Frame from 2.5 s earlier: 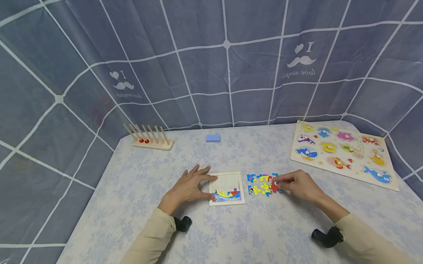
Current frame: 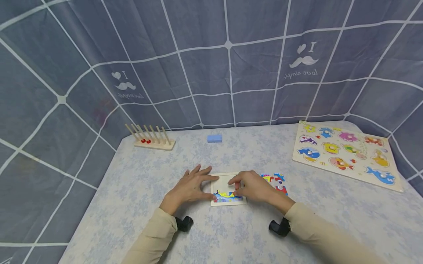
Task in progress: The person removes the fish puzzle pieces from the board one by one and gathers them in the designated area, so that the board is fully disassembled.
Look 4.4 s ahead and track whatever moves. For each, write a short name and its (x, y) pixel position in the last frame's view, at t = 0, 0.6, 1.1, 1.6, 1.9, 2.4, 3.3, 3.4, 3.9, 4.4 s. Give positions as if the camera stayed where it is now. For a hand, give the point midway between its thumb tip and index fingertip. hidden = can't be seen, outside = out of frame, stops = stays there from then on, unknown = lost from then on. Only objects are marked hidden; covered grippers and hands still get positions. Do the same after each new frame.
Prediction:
blue corner jigsaw piece with a small red mark: (219, 197) (219, 197) (218, 197) (217, 202) (217, 195) (234, 192) (255, 203) stops
right hand: (229, 189) (219, 196) (219, 195) (215, 205) (214, 197) (232, 191) (251, 199) (251, 199) (253, 204) (253, 197)

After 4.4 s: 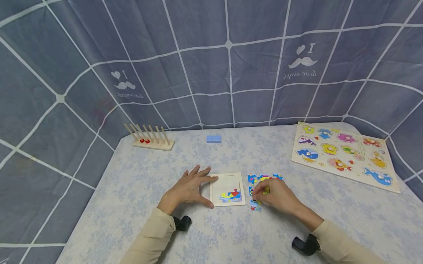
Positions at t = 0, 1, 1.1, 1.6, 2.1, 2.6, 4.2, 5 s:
yellow and blue jigsaw piece: (227, 197) (226, 197) (226, 197) (226, 197) (226, 203) (228, 194) (267, 205) (267, 206)
right hand: (252, 197) (228, 199) (228, 198) (229, 198) (228, 204) (226, 195) (266, 203) (268, 203)

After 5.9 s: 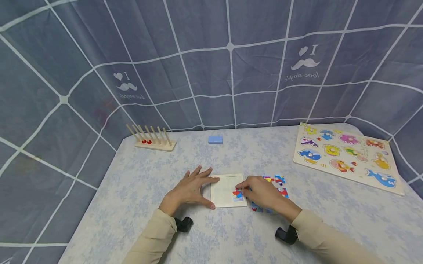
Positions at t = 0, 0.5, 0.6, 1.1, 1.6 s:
red and blue corner jigsaw piece: (238, 194) (238, 197) (238, 197) (239, 198) (266, 197)
right hand: (237, 190) (236, 194) (236, 195) (237, 199) (263, 196)

